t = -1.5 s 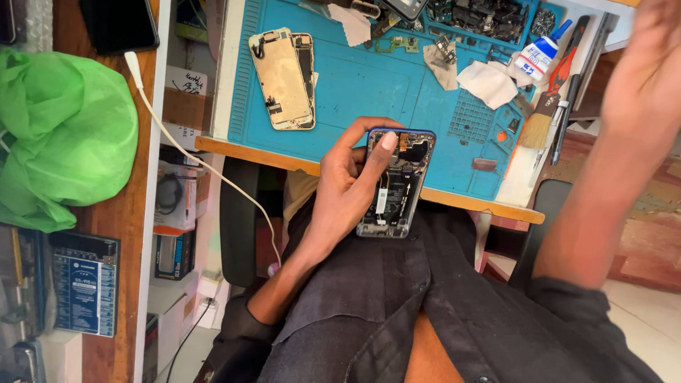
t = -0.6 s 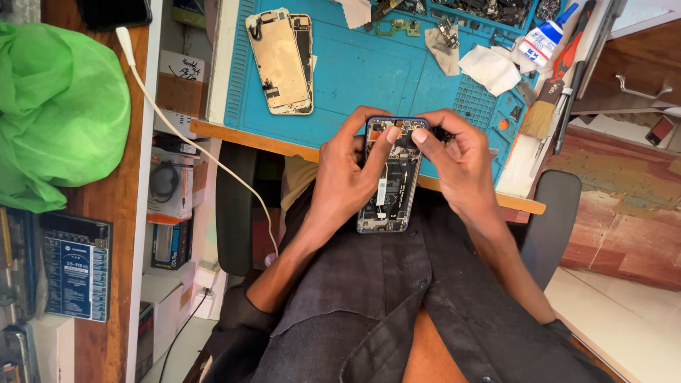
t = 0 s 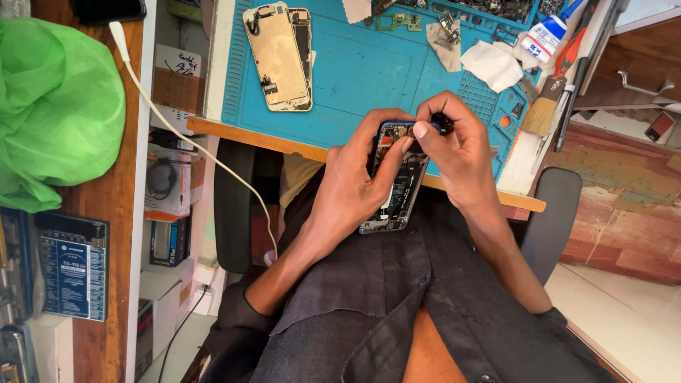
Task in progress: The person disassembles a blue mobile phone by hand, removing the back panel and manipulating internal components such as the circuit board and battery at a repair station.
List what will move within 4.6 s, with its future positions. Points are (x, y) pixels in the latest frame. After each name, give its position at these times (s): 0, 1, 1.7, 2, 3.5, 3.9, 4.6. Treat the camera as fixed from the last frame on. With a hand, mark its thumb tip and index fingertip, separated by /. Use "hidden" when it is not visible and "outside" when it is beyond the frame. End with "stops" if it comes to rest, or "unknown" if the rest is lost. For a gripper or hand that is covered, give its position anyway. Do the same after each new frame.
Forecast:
small blue camera module: (442, 123) hidden (447, 108) (439, 102) hidden (437, 115) hidden
left hand: (408, 141)/(404, 115) (403, 143)/(401, 100) (407, 137)/(404, 99) (405, 137)/(399, 100) (396, 133)/(393, 103) stops
right hand: (418, 128)/(422, 125) (408, 132)/(415, 120) (429, 123)/(412, 113) (427, 120)/(404, 110) (416, 110)/(401, 110) (398, 119)/(400, 108) (407, 110)/(399, 115)

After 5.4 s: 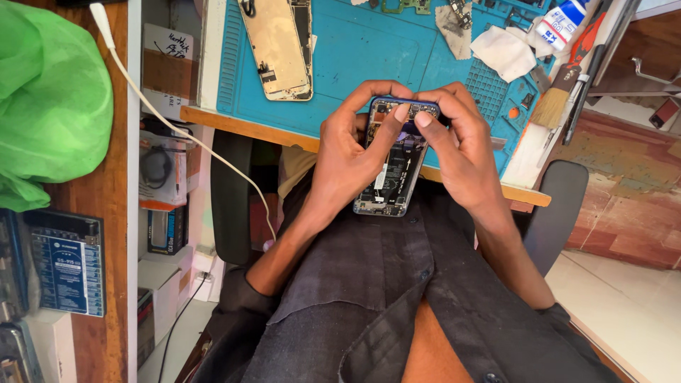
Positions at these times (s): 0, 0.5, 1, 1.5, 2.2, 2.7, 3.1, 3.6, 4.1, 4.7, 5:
small blue camera module: hidden hidden hidden hidden (428, 118) (449, 104) (449, 102) (460, 99) (448, 105) (437, 106) (434, 108)
left hand: (402, 115)/(402, 98) (403, 113)/(403, 96) (393, 113)/(389, 102) (390, 114)/(385, 106) (390, 108)/(384, 100) (400, 119)/(394, 92) (402, 115)/(397, 92) (390, 106)/(398, 89) (398, 113)/(389, 99) (396, 115)/(400, 96) (395, 113)/(402, 93)
right hand: (418, 117)/(413, 106) (428, 123)/(410, 109) (420, 128)/(407, 120) (421, 123)/(403, 115) (439, 123)/(426, 89) (447, 116)/(450, 87) (452, 116)/(450, 97) (463, 111)/(457, 89) (472, 104)/(453, 90) (444, 118)/(445, 81) (439, 121)/(445, 84)

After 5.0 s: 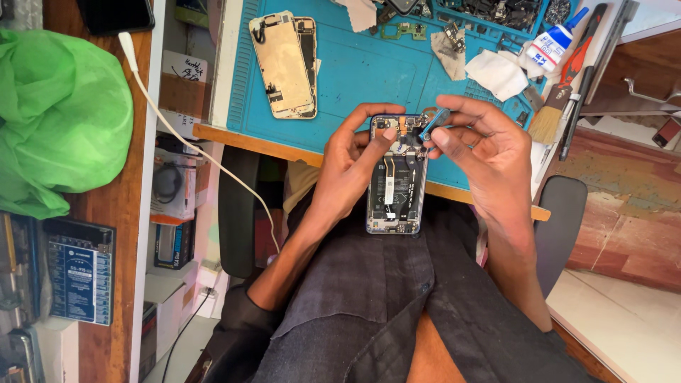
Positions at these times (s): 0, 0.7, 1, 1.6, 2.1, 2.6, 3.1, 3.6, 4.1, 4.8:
small blue camera module: (432, 123) (405, 128) (399, 126) (391, 140) (387, 137) (380, 133) (387, 137) stops
left hand: (395, 128)/(401, 110) (405, 154)/(394, 106) (389, 138)/(393, 108) (382, 131)/(391, 110) (380, 124)/(388, 113) (387, 132)/(385, 112) (388, 138)/(393, 117) (397, 156)/(400, 114) stops
right hand: (437, 136)/(441, 101) (414, 140)/(428, 124) (413, 139)/(419, 126) (390, 158)/(399, 147) (387, 163)/(396, 146) (443, 129)/(464, 100) (408, 147)/(407, 111) (417, 147)/(416, 106) (413, 148)/(415, 112) (422, 142)/(417, 115)

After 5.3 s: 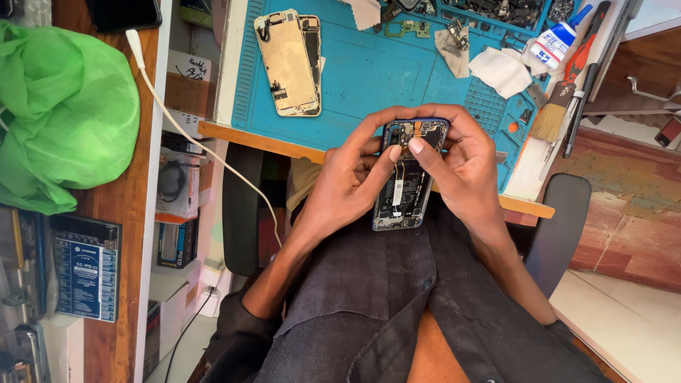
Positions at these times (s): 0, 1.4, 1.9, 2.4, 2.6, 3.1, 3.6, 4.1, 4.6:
right hand: (414, 142)/(418, 113) (411, 149)/(416, 115) (406, 141)/(417, 117) (414, 138)/(413, 107) (417, 137)/(412, 102) (405, 141)/(409, 99) (428, 141)/(412, 91) (426, 150)/(419, 98) (420, 147)/(418, 96)

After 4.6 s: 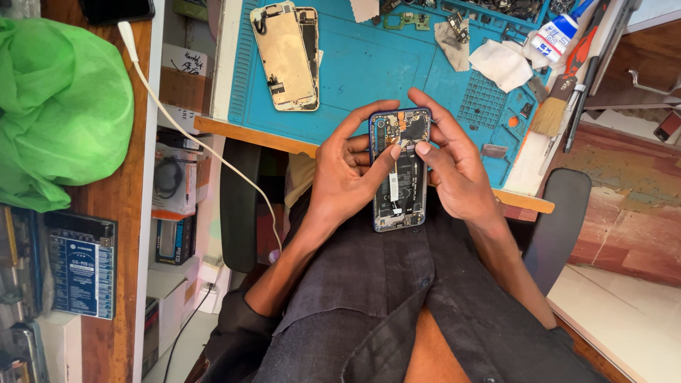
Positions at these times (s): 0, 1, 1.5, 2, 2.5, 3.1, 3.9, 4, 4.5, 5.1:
blue phone with exposed internals: (400, 169) (397, 158) (427, 170) (434, 199) (426, 198) (424, 197) (423, 199) (423, 198) (418, 197) (417, 195)
small blue camera module: (379, 132) (371, 126) (396, 149) hidden hidden hidden hidden hidden hidden hidden
left hand: (401, 150)/(394, 101) (396, 139)/(385, 91) (404, 190)/(409, 135) (403, 196)/(415, 177) (385, 171)/(397, 167) (377, 181)/(396, 173) (386, 186)/(390, 168) (390, 183)/(389, 167) unknown
right hand: (419, 144)/(416, 92) (429, 138)/(416, 103) (436, 134)/(412, 115) (425, 155)/(396, 144) (428, 185)/(391, 143) (419, 189)/(387, 185) (419, 184)/(382, 182) (418, 183)/(381, 183) (415, 181)/(381, 181) (414, 178)/(379, 179)

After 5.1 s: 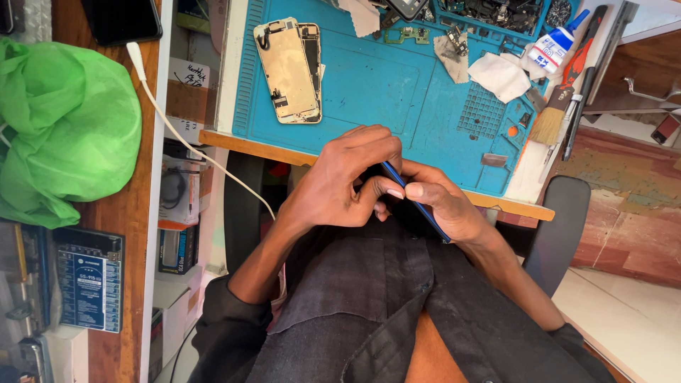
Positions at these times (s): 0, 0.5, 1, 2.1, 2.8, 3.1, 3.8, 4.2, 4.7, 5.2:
blue phone with exposed internals: (415, 202) (415, 200) (412, 137) (393, 129) stops
left hand: (390, 191)/(384, 169) (389, 187)/(384, 167) (403, 126)/(389, 109) (422, 94)/(412, 93) (434, 100)/(414, 100) (438, 97)/(416, 98) (435, 100)/(416, 101) stops
right hand: (412, 186)/(379, 186) (412, 184)/(374, 181) (427, 126)/(398, 125) (431, 128)/(409, 134) (429, 129)/(389, 130) (429, 126)/(398, 133) stops

